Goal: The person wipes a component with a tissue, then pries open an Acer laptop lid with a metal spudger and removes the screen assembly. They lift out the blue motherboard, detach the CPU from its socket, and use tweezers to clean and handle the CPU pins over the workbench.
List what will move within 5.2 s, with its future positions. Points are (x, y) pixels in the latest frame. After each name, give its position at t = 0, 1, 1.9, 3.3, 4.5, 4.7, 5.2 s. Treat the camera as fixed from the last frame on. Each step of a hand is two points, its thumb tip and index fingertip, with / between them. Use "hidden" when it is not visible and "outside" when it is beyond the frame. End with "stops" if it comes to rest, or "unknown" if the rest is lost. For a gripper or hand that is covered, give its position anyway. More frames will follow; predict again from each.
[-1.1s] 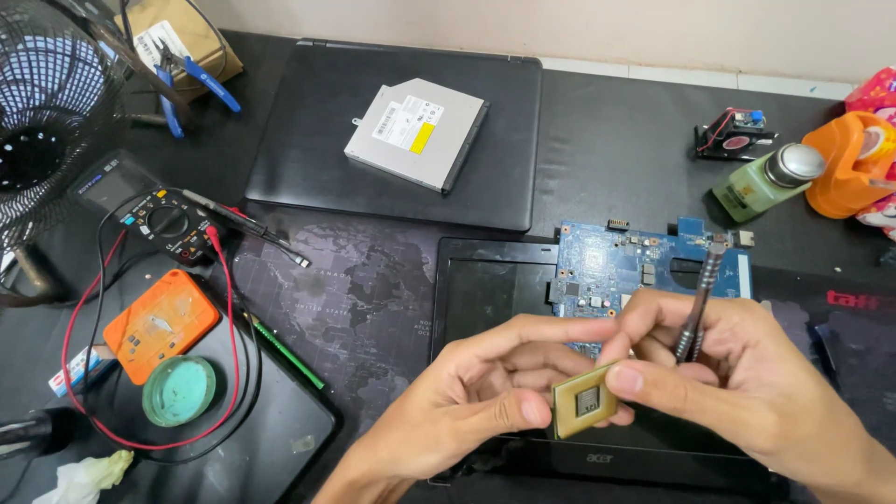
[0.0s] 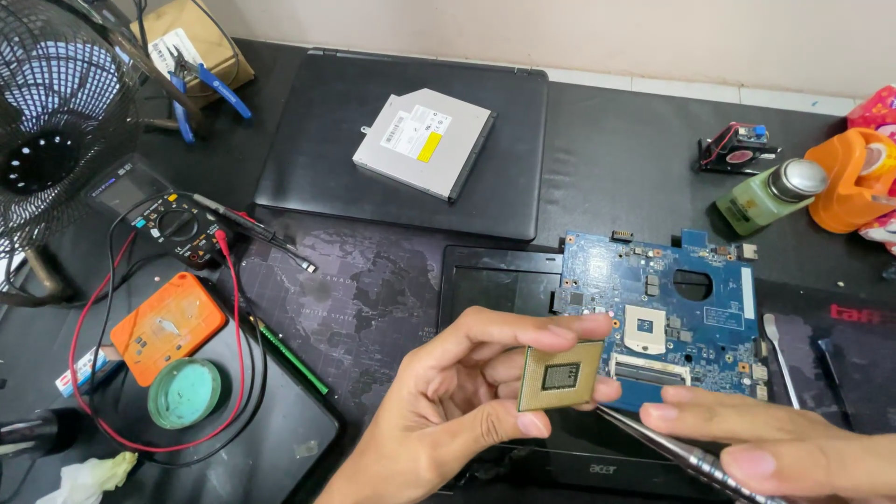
square gold-pinned CPU chip: (560, 377) (571, 393) (560, 383) (559, 369) (566, 384) (565, 384) (558, 378)
metal tweezers: (686, 458) (680, 460) (730, 458) (730, 456) (698, 460) (697, 460) (756, 444)
left hand: (539, 420)/(558, 339) (557, 447)/(568, 357) (549, 438)/(556, 344) (549, 419)/(558, 324) (551, 429)/(560, 344) (550, 428)/(560, 344) (548, 424)/(552, 336)
right hand: (748, 454)/(689, 434) (785, 501)/(735, 456) (768, 491)/(757, 441) (749, 435)/(702, 428) (750, 501)/(717, 439) (757, 473)/(701, 440) (765, 461)/(755, 418)

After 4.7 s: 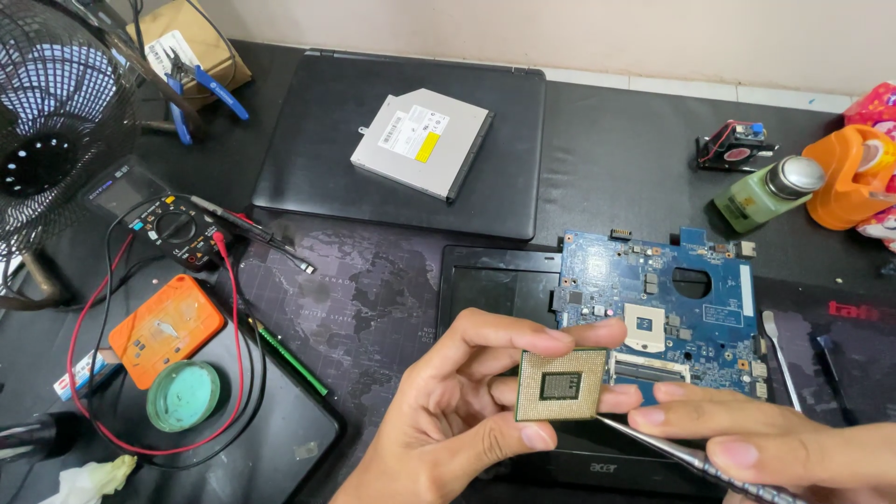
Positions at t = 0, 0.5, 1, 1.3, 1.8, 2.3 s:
square gold-pinned CPU chip: (560, 385) (553, 379) (562, 387) (562, 389) (573, 401) (579, 406)
metal tweezers: (696, 461) (754, 445) (690, 439) (705, 443) (685, 465) (673, 470)
left hand: (545, 430)/(555, 345) (543, 426)/(547, 337) (554, 437)/(557, 347) (554, 439)/(561, 354) (561, 451)/(573, 371) (568, 457)/(578, 373)
right hand: (756, 474)/(700, 441) (763, 462)/(753, 418) (695, 481)/(682, 430) (718, 427)/(661, 379) (751, 463)/(684, 447) (764, 484)/(699, 462)

